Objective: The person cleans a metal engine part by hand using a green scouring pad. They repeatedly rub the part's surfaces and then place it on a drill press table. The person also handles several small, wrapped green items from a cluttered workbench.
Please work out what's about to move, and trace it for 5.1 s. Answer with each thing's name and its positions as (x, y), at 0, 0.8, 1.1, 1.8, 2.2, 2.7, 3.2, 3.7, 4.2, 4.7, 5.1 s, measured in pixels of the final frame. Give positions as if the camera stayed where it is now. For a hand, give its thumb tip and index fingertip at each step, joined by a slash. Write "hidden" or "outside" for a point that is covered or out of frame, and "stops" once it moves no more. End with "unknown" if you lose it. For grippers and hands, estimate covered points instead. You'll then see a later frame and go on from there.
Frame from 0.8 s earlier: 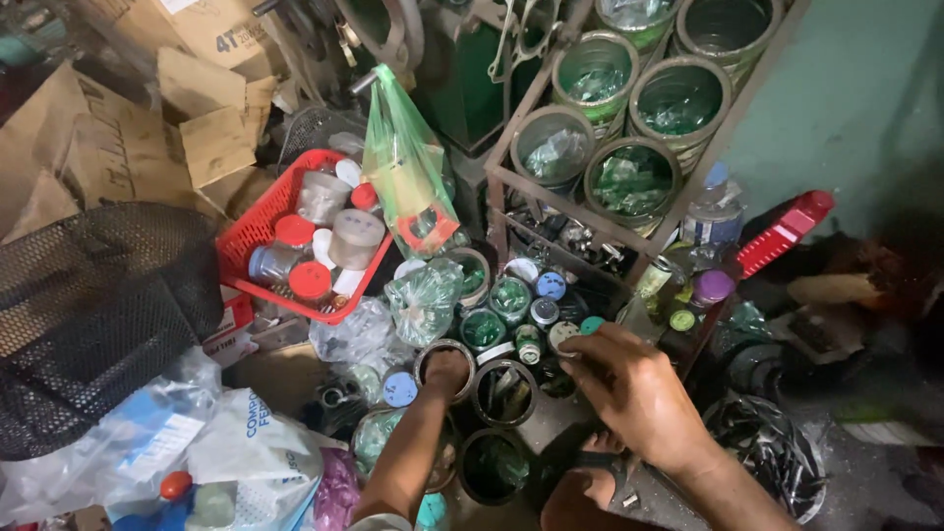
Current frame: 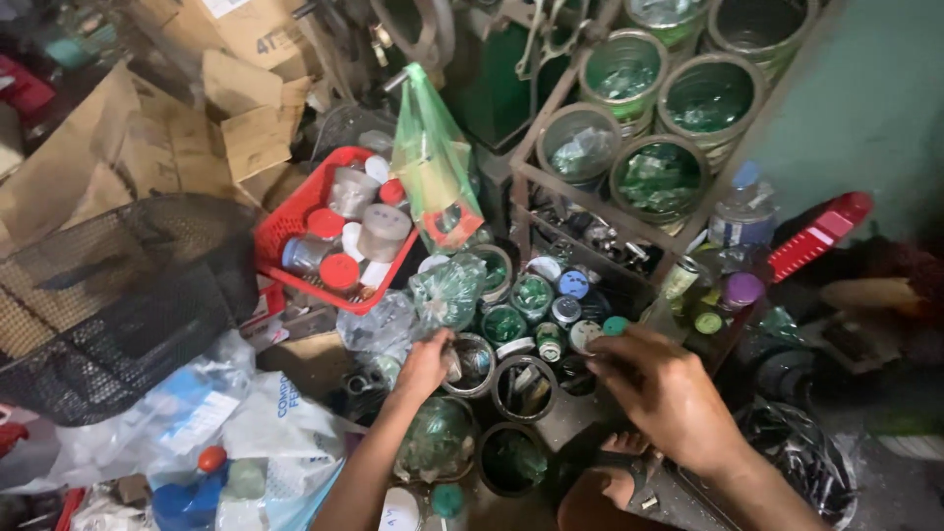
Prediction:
small metal engine part: (592, 355) (570, 366) (573, 366) (554, 382) (526, 378) (530, 385) stops
left hand: (449, 357)/(453, 342) (514, 439)/(524, 429) (483, 421)/(484, 419) (451, 430)/(444, 417) (413, 443)/(420, 421) (424, 426)/(425, 411) (416, 425)/(422, 410) (436, 415)/(431, 398) (417, 441)/(403, 415) (420, 443)/(427, 412) (419, 442)/(410, 415)
right hand: (596, 372)/(594, 349) (579, 378)/(574, 355) (577, 379)/(574, 356) (555, 395)/(551, 372) (530, 390)/(530, 368) (528, 396)/(527, 373) (527, 400)/(520, 373) (526, 405)/(523, 375) (529, 407)/(526, 374) (529, 406)/(523, 380) (530, 407)/(527, 383)

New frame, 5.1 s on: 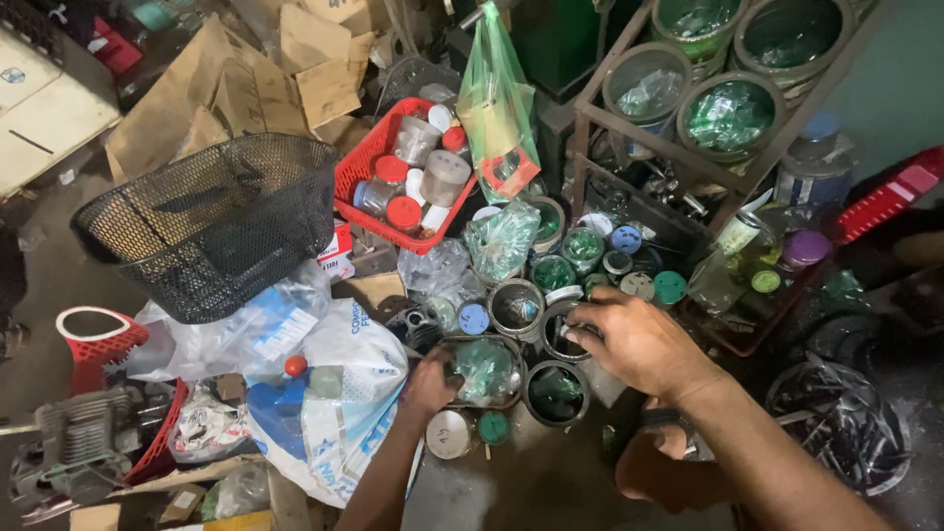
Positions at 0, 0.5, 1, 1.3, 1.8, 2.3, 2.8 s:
small green plastic-wrapped part: hidden (445, 370) (442, 375) (440, 378) (447, 387) (443, 381) (550, 352)
left hand: (460, 383)/(453, 358) (455, 383)/(451, 359) (455, 383)/(448, 368) (454, 384)/(444, 365) (451, 384)/(443, 372) (451, 382)/(441, 369) (544, 361)/(535, 342)
right hand: (573, 340)/(571, 321) (572, 345)/(568, 317) (569, 343)/(569, 320) (575, 343)/(570, 315) (577, 340)/(577, 315) (576, 342)/(574, 318) (585, 359)/(579, 320)

